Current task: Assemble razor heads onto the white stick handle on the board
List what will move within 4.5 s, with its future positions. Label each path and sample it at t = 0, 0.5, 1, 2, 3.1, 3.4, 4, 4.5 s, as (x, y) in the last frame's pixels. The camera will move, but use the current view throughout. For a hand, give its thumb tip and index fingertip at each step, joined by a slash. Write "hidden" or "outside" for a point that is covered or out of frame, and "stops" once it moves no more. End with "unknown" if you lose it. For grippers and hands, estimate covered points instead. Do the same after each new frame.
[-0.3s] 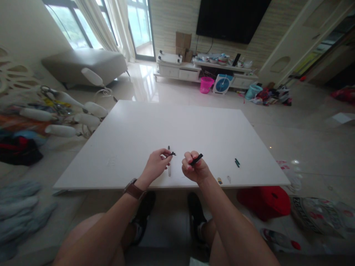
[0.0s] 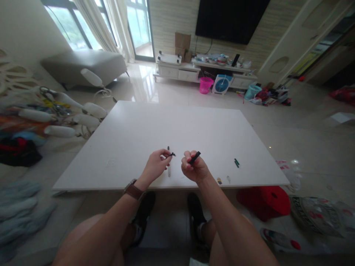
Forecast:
dark razor handle: (166, 156) (167, 156) (167, 156) (166, 155) (148, 154) hidden hidden hidden
green and black razor head: (195, 158) (194, 158) (194, 160) (195, 161) (178, 154) (176, 152) (170, 151) (170, 152)
left hand: (174, 156)/(172, 156) (174, 157)/(172, 157) (174, 157)/(172, 157) (172, 156)/(171, 157) (150, 155)/(148, 154) (171, 148)/(172, 150) (168, 152)/(167, 149) (169, 153)/(167, 151)
right hand: (195, 161)/(191, 157) (193, 158)/(187, 157) (194, 161)/(188, 159) (194, 162)/(189, 163) (179, 157)/(175, 155) (177, 156)/(173, 152) (171, 154)/(168, 149) (172, 155)/(170, 149)

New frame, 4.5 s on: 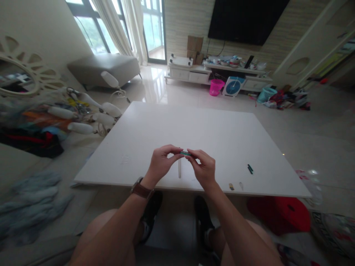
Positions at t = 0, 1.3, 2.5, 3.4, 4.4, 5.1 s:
green and black razor head: (186, 154) (189, 152) (189, 153) (188, 153) (186, 152) (176, 147)
left hand: (185, 155)/(183, 152) (187, 154)/(185, 152) (186, 155)/(185, 153) (186, 155)/(185, 153) (186, 153)/(188, 153) (177, 147)/(176, 144)
right hand: (188, 157)/(186, 150) (190, 155)/(191, 152) (191, 156)/(191, 152) (191, 155)/(191, 152) (189, 153)/(187, 152) (177, 179)/(176, 174)

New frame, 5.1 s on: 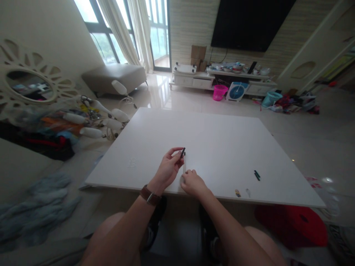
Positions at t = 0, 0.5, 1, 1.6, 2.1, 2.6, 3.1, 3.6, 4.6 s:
green and black razor head: (183, 152) (183, 152) (182, 153) (180, 151) (180, 152) (182, 153) (191, 159) (191, 158) (181, 152)
white toothbrush with dark bristles: (184, 166) (180, 171) (192, 165) (193, 157) (197, 154) (199, 153) (207, 153) (208, 152) (196, 155)
left hand: (183, 152)/(182, 149) (182, 153)/(178, 151) (184, 155)/(179, 153) (182, 153)/(176, 152) (183, 154)/(176, 153) (184, 156)/(175, 152) (191, 162)/(186, 155) (193, 161)/(191, 159) (182, 152)/(182, 153)
right hand: (182, 183)/(182, 178) (187, 179)/(184, 177) (197, 171)/(194, 169) (196, 160)/(193, 163) (199, 159)/(197, 161) (202, 158)/(200, 161) (197, 157)/(196, 155) (194, 158)/(193, 161) (199, 157)/(198, 163)

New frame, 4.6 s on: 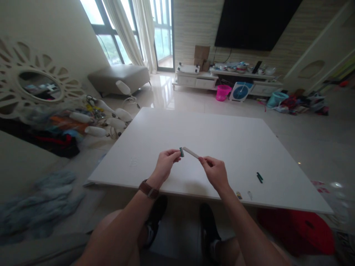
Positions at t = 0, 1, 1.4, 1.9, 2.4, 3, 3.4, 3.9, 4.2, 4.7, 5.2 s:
white toothbrush with dark bristles: (196, 155) (193, 157) (191, 158) (191, 158) (194, 158) (191, 161) (193, 159) (196, 156) (190, 159) (192, 158) (198, 156)
right hand: (200, 157)/(199, 164) (195, 158)/(195, 166) (194, 159)/(193, 166) (196, 160)/(196, 168) (196, 159)/(195, 166) (194, 162)/(194, 169) (196, 160)/(195, 168) (198, 157)/(198, 166) (194, 161)/(194, 168) (196, 160)/(196, 168) (201, 157)/(201, 164)

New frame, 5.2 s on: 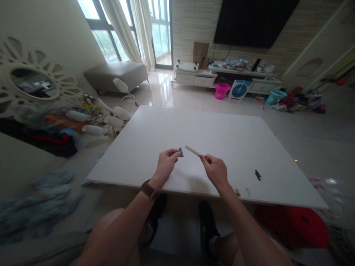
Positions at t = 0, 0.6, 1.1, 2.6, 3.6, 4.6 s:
green and black razor head: (181, 152) (184, 155) stops
white toothbrush with dark bristles: (198, 154) (204, 152) (198, 153) (210, 153) (202, 159) (199, 164)
left hand: (182, 152)/(182, 154) (184, 156)/(185, 157) stops
right hand: (201, 156)/(201, 163) (206, 154)/(206, 161) (205, 157)/(201, 152) (212, 155)/(211, 158) (206, 161)/(206, 168) (203, 163)/(205, 171)

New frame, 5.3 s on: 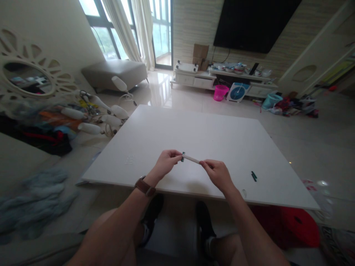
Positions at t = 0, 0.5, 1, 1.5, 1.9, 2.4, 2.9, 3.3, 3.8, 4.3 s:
white toothbrush with dark bristles: (197, 161) (202, 159) (204, 157) (200, 160) (206, 155) (201, 159) (198, 164) (202, 157) (197, 163) (201, 160)
right hand: (202, 161)/(202, 168) (204, 159)/(203, 164) (206, 158)/(206, 164) (205, 159)/(204, 165) (208, 157)/(206, 163) (205, 159)/(204, 166) stops

